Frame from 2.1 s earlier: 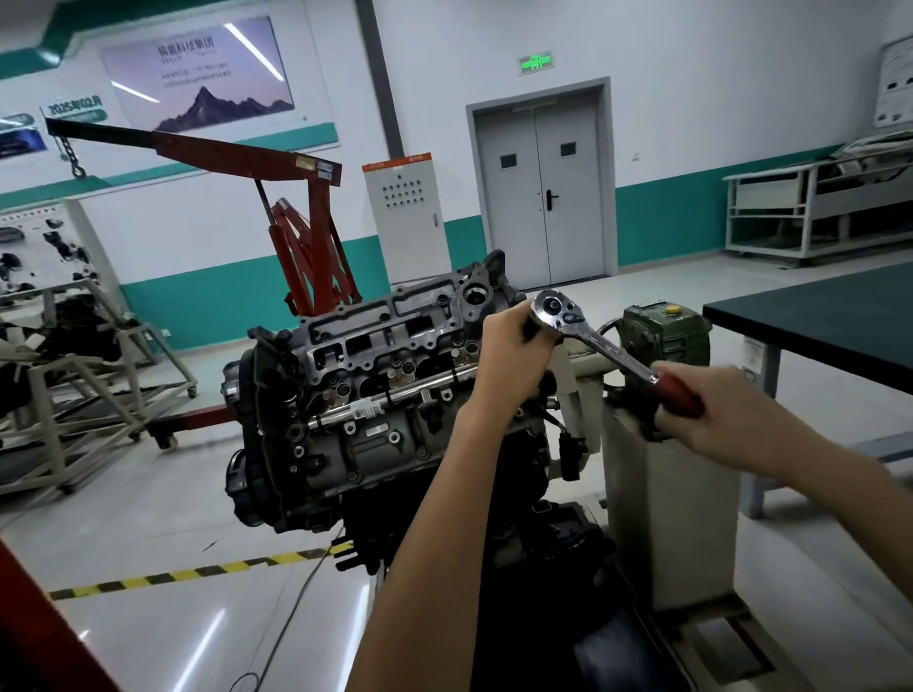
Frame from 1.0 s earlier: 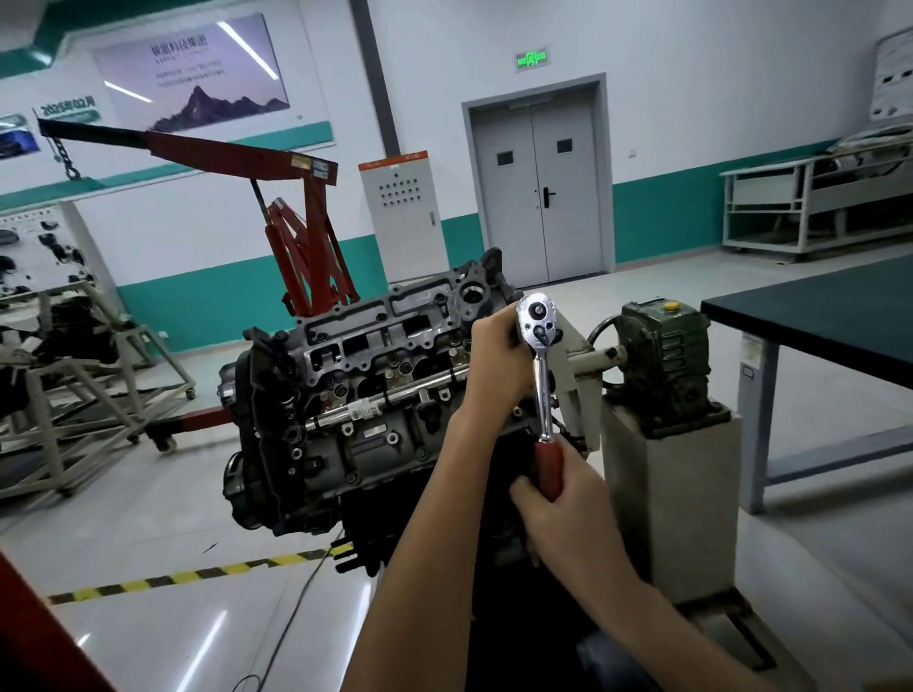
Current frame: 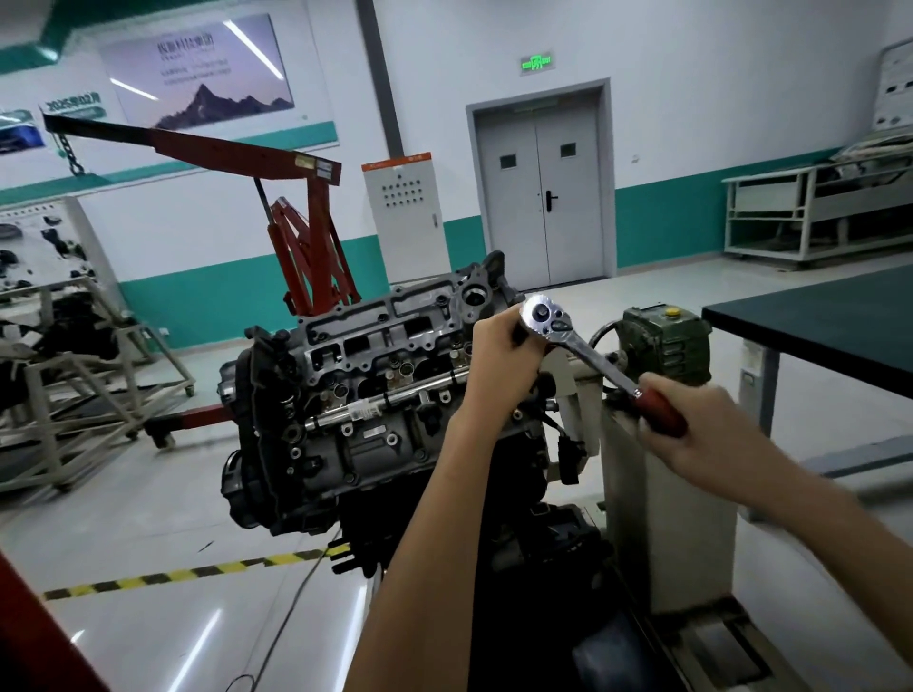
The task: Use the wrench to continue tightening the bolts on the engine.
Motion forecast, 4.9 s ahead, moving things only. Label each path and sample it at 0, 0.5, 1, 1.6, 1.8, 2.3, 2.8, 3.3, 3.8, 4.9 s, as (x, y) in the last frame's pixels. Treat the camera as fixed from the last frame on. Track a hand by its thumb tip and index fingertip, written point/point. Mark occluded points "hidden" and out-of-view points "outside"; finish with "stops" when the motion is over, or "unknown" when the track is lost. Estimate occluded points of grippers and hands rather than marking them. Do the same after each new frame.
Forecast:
ratchet wrench with red handle: (602, 365) (602, 368) (556, 397) (548, 397) (601, 375) (544, 398) (575, 391) (609, 358) (597, 378) (544, 398)
right hand: (630, 431)/(630, 409) (627, 443)/(621, 426) (533, 483)/(538, 472) (504, 483)/(516, 485) (618, 463)/(619, 448) (511, 489)/(517, 485) (564, 479)/(569, 468) (650, 420)/(635, 389) (617, 460)/(610, 446) (504, 488)/(516, 486)

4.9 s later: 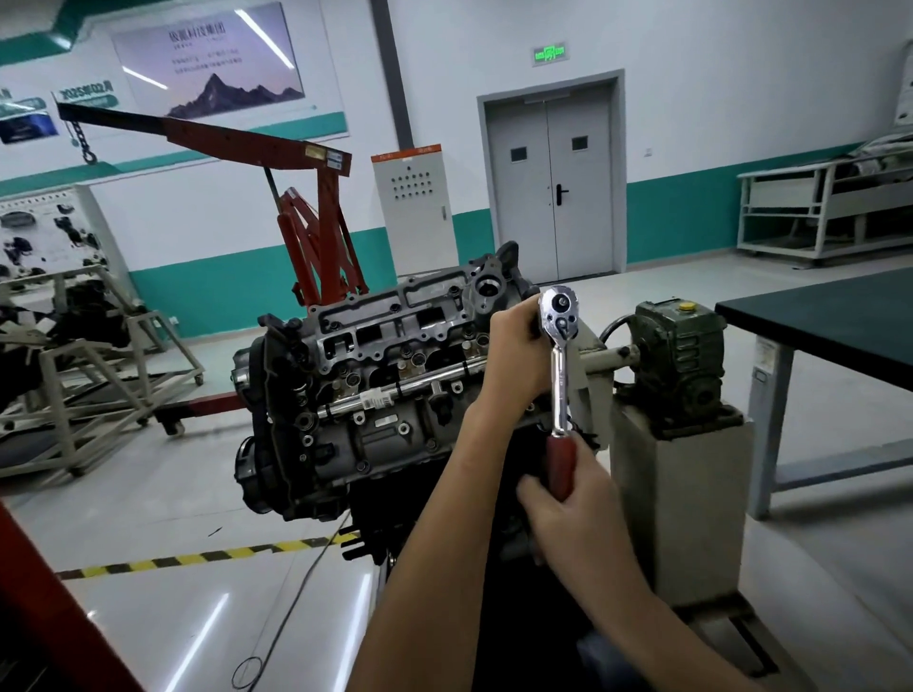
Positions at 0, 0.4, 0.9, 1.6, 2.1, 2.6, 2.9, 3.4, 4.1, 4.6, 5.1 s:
ratchet wrench with red handle: (561, 391) (634, 349) (612, 374) (626, 363) (568, 389) (570, 390) (620, 369) (566, 389) (569, 390) (580, 388) (622, 360)
right hand: (519, 480)/(532, 477) (673, 414)/(657, 388) (620, 461)/(626, 444) (646, 447)/(645, 427) (538, 474)/(550, 469) (543, 476)/(553, 469) (637, 453)/(636, 430) (529, 477)/(538, 470) (537, 481)/(547, 472) (548, 480)/(556, 466) (654, 430)/(640, 397)

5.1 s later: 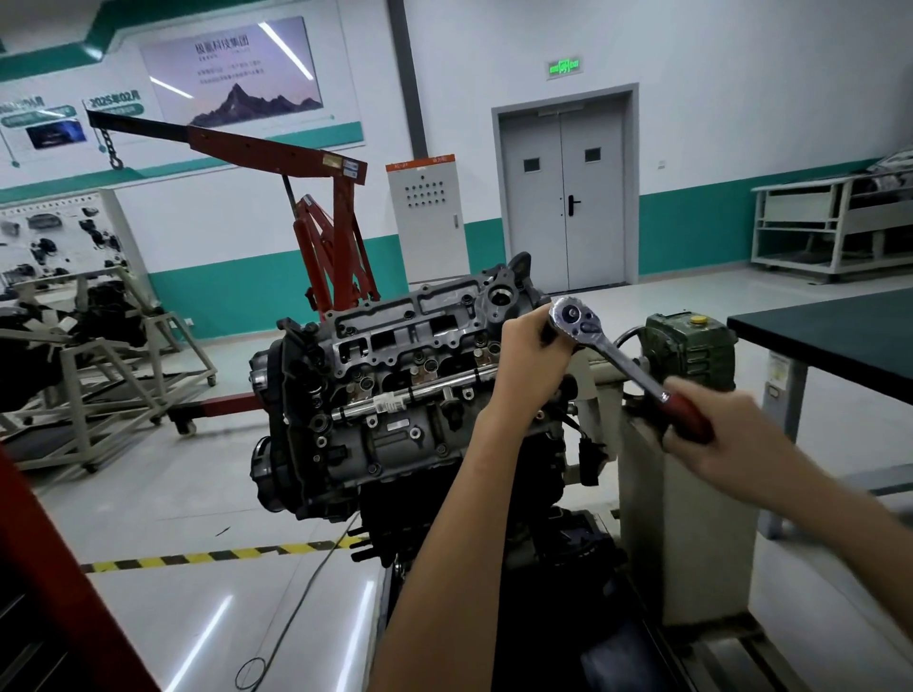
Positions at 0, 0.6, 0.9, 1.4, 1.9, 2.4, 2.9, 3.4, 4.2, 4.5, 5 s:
ratchet wrench with red handle: (631, 370) (643, 362) (576, 400) (604, 391) (644, 359) (604, 392) (560, 398) (610, 391) (569, 400) (630, 375) (575, 400)
left hand: (563, 336)/(573, 349) (568, 331)/(567, 347) (572, 334)/(568, 342) (563, 338)/(571, 346) (567, 333)/(565, 349) (566, 339)/(574, 346) (579, 322)/(567, 342) (569, 336)/(569, 351) stops
right hand: (662, 439)/(648, 407) (683, 436)/(667, 397) (537, 486)/(548, 483) (604, 475)/(611, 455) (688, 426)/(667, 392) (599, 480)/(603, 458) (516, 484)/(529, 479) (608, 475)/(610, 451) (532, 481)/(547, 470) (657, 451)/(650, 418) (538, 482)/(550, 471)

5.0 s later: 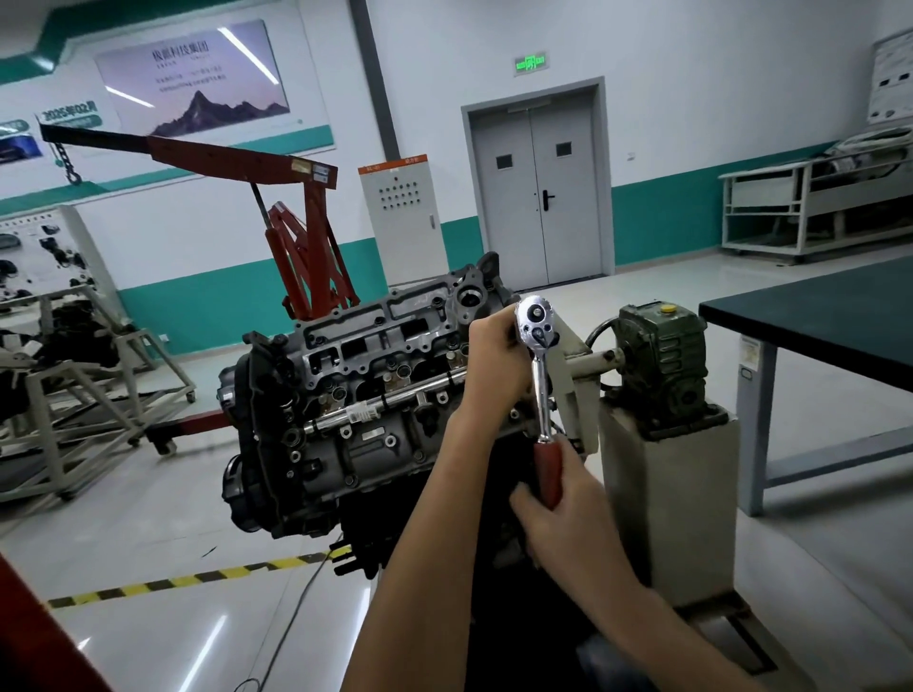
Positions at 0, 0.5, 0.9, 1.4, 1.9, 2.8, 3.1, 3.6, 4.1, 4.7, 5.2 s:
ratchet wrench with red handle: (542, 398) (544, 397) (602, 360) (559, 396) (532, 400) (598, 373) (562, 389) (602, 360) (584, 384) (564, 393) (531, 400)
right hand: (509, 483)/(519, 472) (520, 484)/(530, 467) (641, 429)/(627, 401) (546, 485)/(546, 454) (496, 488)/(507, 480) (618, 457)/(605, 421) (560, 473)/(563, 447) (639, 427)/(627, 393) (594, 470)/(588, 433) (553, 484)/(563, 462) (490, 488)/(500, 477)

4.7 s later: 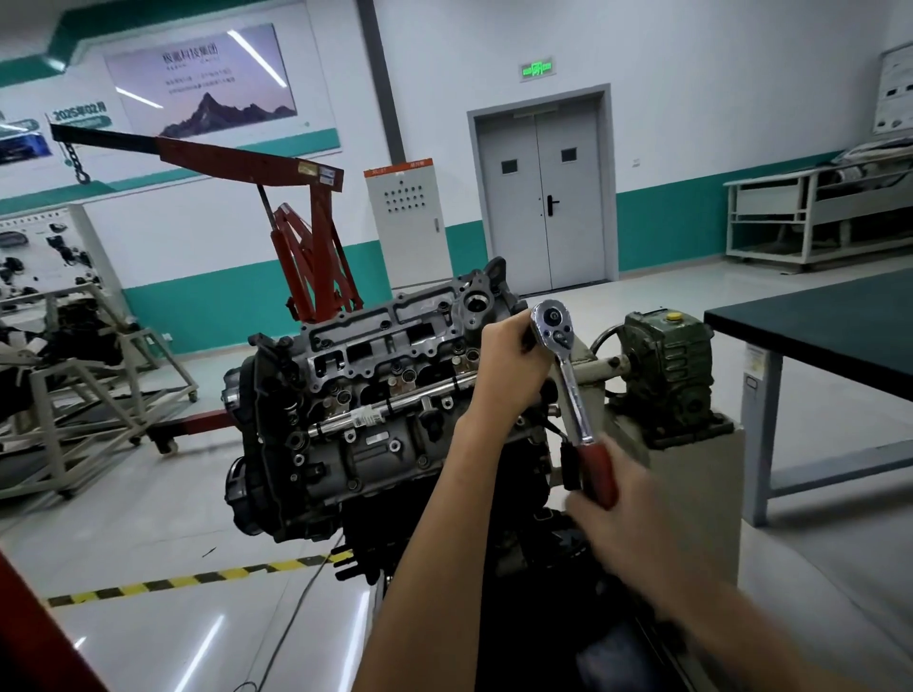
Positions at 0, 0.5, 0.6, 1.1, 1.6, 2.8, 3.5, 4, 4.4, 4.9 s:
ratchet wrench with red handle: (573, 401) (540, 407) (551, 407) (554, 405) (601, 381) (616, 365) (617, 368) (594, 388) (542, 405) (593, 385)
right hand: (561, 493)/(572, 471) (497, 496)/(508, 485) (516, 497)/(528, 482) (524, 494)/(533, 476) (625, 458)/(618, 427) (661, 438)/(644, 402) (653, 440)/(643, 412) (608, 475)/(605, 451) (505, 495)/(517, 485) (607, 467)/(606, 439)

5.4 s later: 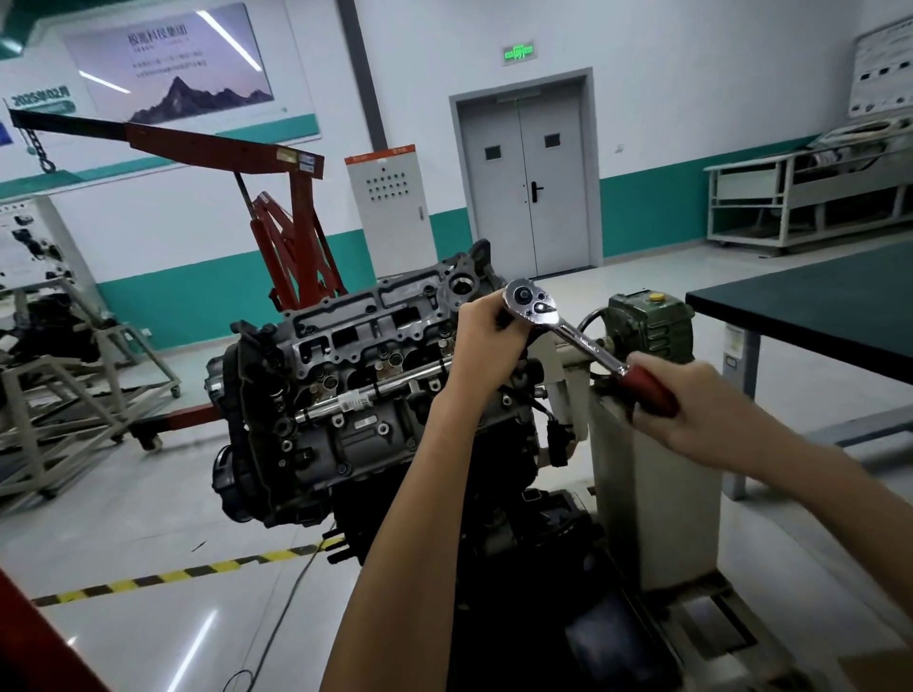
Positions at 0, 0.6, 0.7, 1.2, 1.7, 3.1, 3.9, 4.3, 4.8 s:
ratchet wrench with red handle: (589, 347) (589, 360) (598, 347) (570, 371) (522, 385) (540, 385) (597, 355) (527, 384) (562, 380)
right hand: (624, 422)/(617, 394) (610, 440)/(605, 410) (633, 417)/(629, 390) (575, 459)/(577, 427) (480, 474)/(495, 464) (515, 476)/(522, 456) (619, 434)/(612, 411) (489, 473)/(500, 468) (553, 466)/(554, 445)

